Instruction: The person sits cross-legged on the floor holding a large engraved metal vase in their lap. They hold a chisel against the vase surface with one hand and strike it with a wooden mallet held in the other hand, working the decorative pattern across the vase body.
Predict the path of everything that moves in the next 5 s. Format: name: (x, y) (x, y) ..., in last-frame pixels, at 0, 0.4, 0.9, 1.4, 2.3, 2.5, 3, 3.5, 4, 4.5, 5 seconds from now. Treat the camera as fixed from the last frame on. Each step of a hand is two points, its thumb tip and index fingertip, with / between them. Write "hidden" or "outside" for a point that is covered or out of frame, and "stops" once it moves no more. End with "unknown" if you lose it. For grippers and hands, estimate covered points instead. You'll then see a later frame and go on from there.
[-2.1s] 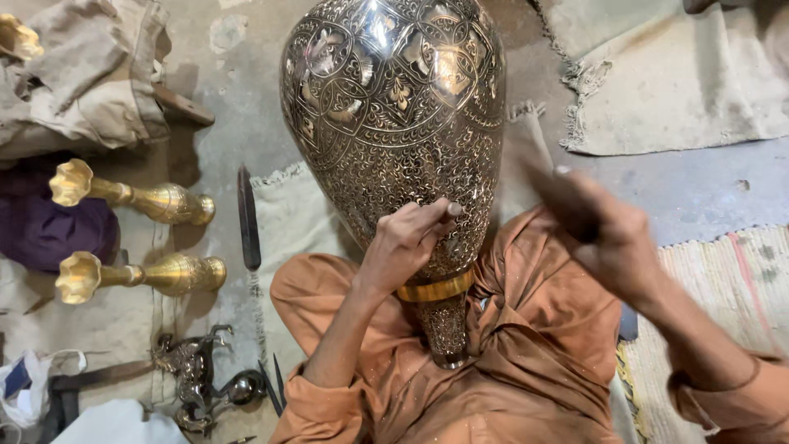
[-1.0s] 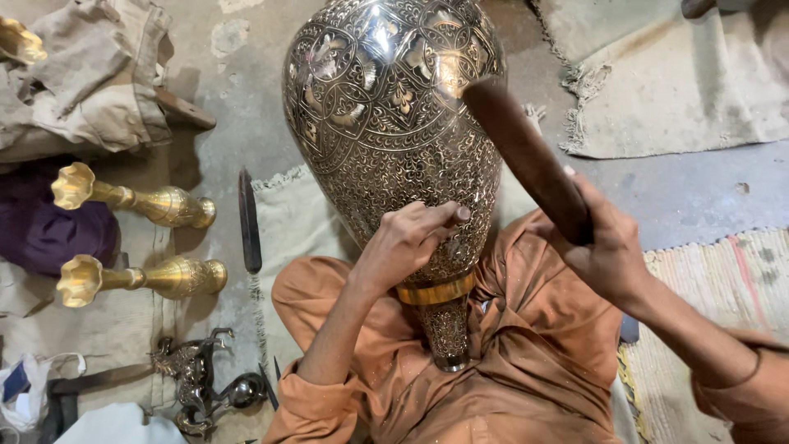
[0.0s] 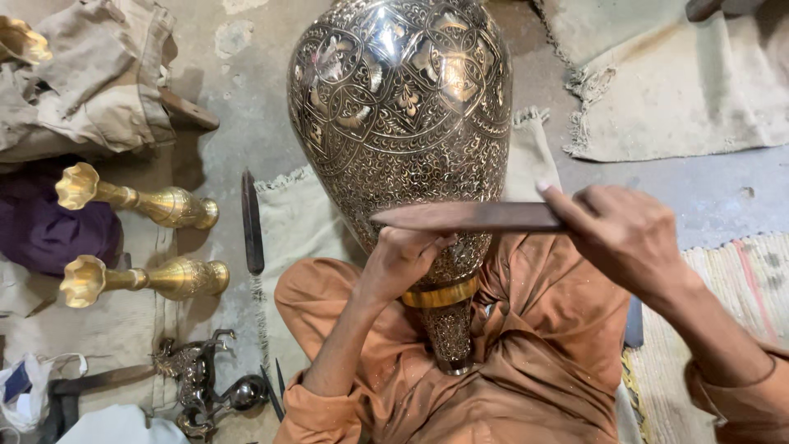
large engraved metal vase: (406, 150) (406, 150) (406, 150) (406, 150) (413, 140) (415, 133) stops
long wooden mallet stick: (487, 217) (492, 214) (495, 215) (565, 229) (503, 267) (507, 263) (517, 274) (627, 240) (641, 188) (524, 165) (459, 204)
small chisel: (445, 236) (446, 231) (448, 230) (346, 284) (421, 294) (424, 290) (436, 309) (407, 220) (431, 195) (435, 205) (433, 233)
left hand: (448, 236)/(453, 218) (442, 239)/(450, 220) (436, 241)/(447, 223) (367, 284)/(358, 276) (442, 299)/(436, 278) (445, 295)/(436, 271) (447, 320)/(435, 296) (426, 229)/(412, 211) (448, 202)/(433, 185) (449, 212)/(436, 208) (445, 214)/(431, 203)
right hand: (560, 221)/(564, 194) (561, 220)/(566, 179) (562, 236)/(560, 192) (517, 272)/(533, 261) (468, 280)/(469, 258) (472, 279)/(472, 254) (491, 310)/(492, 278) (594, 304)/(604, 283) (615, 273)/(617, 248) (622, 204)/(604, 152) (581, 189)/(519, 165)

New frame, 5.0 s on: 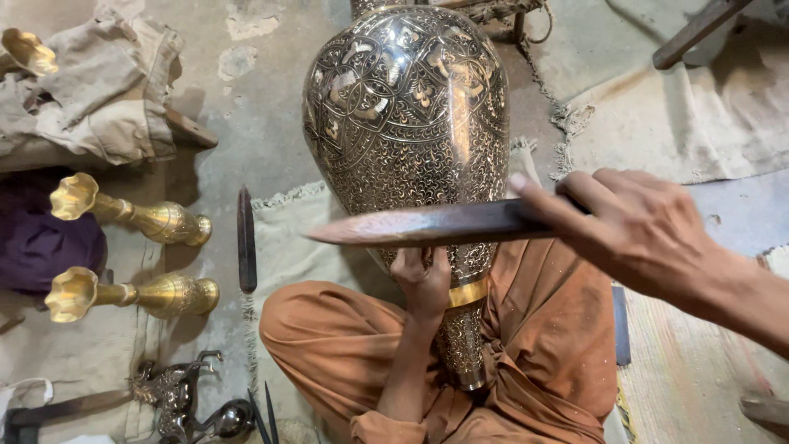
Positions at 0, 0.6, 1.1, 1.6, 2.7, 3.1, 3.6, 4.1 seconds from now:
long wooden mallet stick: (456, 223) (460, 217) (474, 219) (448, 185) (502, 188) (433, 227) (466, 220) (434, 218)
small chisel: (428, 253) (429, 257) (430, 249) (434, 230) (423, 231) (422, 258) stops
right hand: (571, 211)/(514, 186) (578, 216)/(573, 161) (564, 198)/(518, 174) (545, 198)/(523, 150) (593, 168)/(545, 145) (549, 193)/(498, 166) (557, 193)/(510, 167) (551, 189)/(517, 152)

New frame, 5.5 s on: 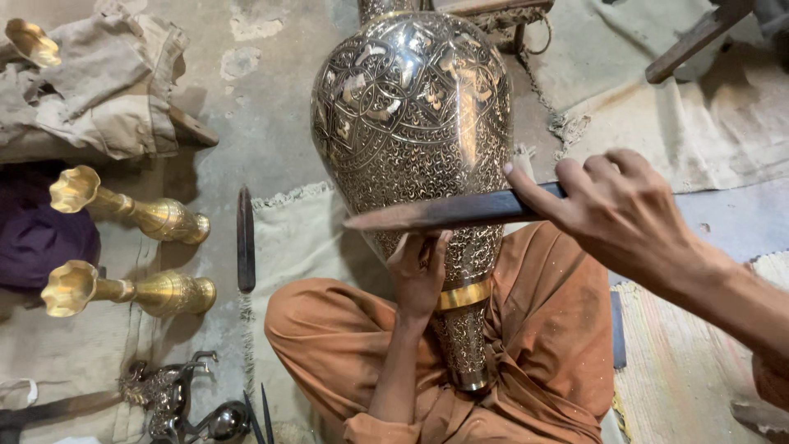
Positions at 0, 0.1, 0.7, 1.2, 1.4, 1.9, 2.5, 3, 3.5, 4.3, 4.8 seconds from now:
long wooden mallet stick: (469, 210) (457, 178) (466, 207) (489, 221) (521, 223) (533, 221) (534, 223) (550, 230) (578, 222) (599, 196) (544, 227)
small chisel: (429, 239) (432, 230) (431, 235) (427, 242) (423, 226) (466, 211) (467, 213) (471, 215) (469, 201) (472, 202) (452, 206)
left hand: (446, 233)/(437, 225) (446, 233)/(436, 222) (446, 233)/(438, 220) (439, 235)/(439, 224) (437, 236)/(429, 220) (460, 231)/(470, 201) (452, 232)/(471, 207) (458, 232)/(479, 211) (461, 221)/(475, 193) (461, 222)/(473, 197) (452, 218)/(464, 196)
right hand: (555, 188)/(521, 155) (561, 183)/(539, 138) (561, 195)/(530, 161) (590, 211)/(555, 184) (578, 258)/(585, 215) (585, 263)/(593, 229) (567, 255)/(597, 216) (561, 264)/(592, 233) (577, 278)/(624, 238) (565, 250)/(619, 212) (573, 280)/(597, 233)

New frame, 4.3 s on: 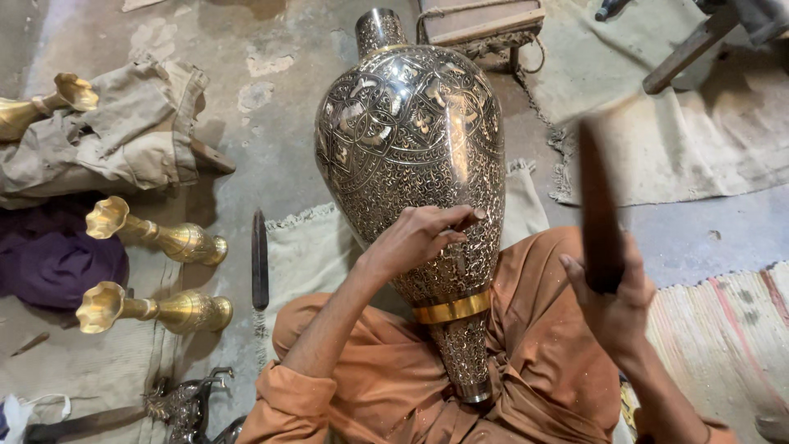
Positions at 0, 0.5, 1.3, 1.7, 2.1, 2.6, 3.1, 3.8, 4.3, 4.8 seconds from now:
long wooden mallet stick: (599, 207) (548, 239) (526, 271) (494, 276) (493, 279) (486, 279) (477, 276) (486, 282) (501, 273) (563, 231)
small chisel: (473, 217) (455, 222) (445, 278) (437, 292) (431, 299) (432, 295) (434, 295) (434, 298) (446, 286) (406, 298)
left hand: (463, 237)/(474, 213) (455, 234)/(465, 212) (455, 278)/(448, 274) (445, 282)/(443, 284) (444, 285)/(445, 282) (443, 285)/(440, 282) (448, 282)/(444, 278) (444, 289)/(445, 286) (447, 286)/(451, 282) (426, 297)/(420, 296)
right hand: (569, 262)/(620, 223) (580, 292)/(601, 244) (607, 303)/(603, 261) (589, 286)/(569, 256) (576, 286)/(559, 250) (570, 284)/(540, 254) (565, 294)/(529, 253) (562, 297)/(543, 253) (577, 287)/(559, 246) (595, 322)/(599, 277)

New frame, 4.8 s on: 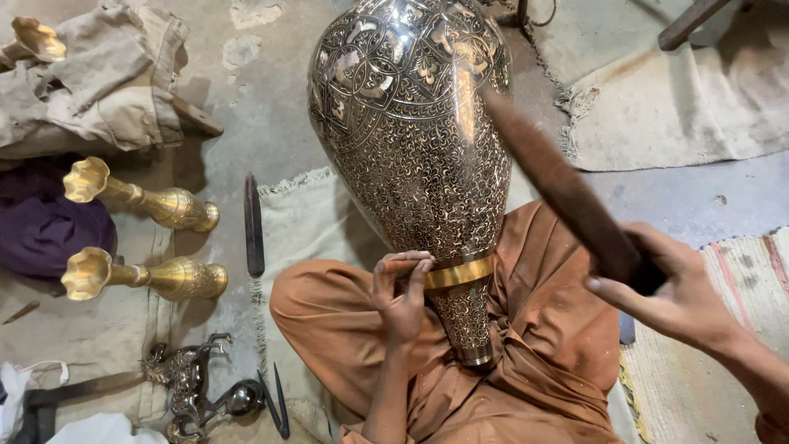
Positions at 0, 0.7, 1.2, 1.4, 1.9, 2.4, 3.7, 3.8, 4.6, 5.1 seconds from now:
long wooden mallet stick: (567, 195) (499, 247) (501, 250) (439, 272) (467, 252) (484, 245) (446, 248) (491, 243) (453, 249) (490, 242)
small chisel: (404, 264) (430, 271) (430, 281) (430, 281) (429, 281) (431, 280) (427, 282) stops
left hand: (425, 263)/(419, 262) (452, 256)/(443, 253) (449, 258)/(445, 251) (451, 259)/(444, 242) (446, 256)/(439, 246) (448, 259)/(443, 251) (450, 261)/(444, 245) (450, 260)/(443, 244) (447, 258)/(438, 257) (445, 259)/(439, 249)
right hand: (595, 286)/(601, 241) (603, 247)/(569, 210) (558, 235)/(511, 216) (532, 245)/(499, 212) (546, 225)/(496, 206) (544, 224)/(504, 198) (540, 223)/(509, 193) (545, 215)/(500, 203) (545, 219)/(515, 192) (553, 213)/(497, 203)

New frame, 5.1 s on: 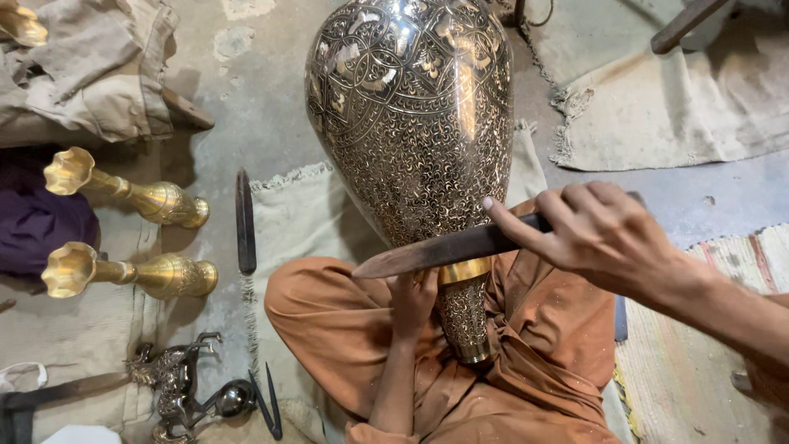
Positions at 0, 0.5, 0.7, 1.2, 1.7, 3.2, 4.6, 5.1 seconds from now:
long wooden mallet stick: (487, 239) (424, 246) (455, 239) (427, 242) (427, 245) (433, 254) (496, 214) (452, 231)
small chisel: (418, 277) (418, 281) (419, 274) (418, 275) (416, 276) (415, 285) (421, 256) (418, 271)
right hand: (549, 212)/(495, 200) (519, 223)/(490, 185) (528, 215)/(480, 198) (524, 217)/(484, 184) (531, 217)/(484, 190) (521, 223)/(474, 202) (594, 184)/(538, 171) (512, 196)/(462, 178)

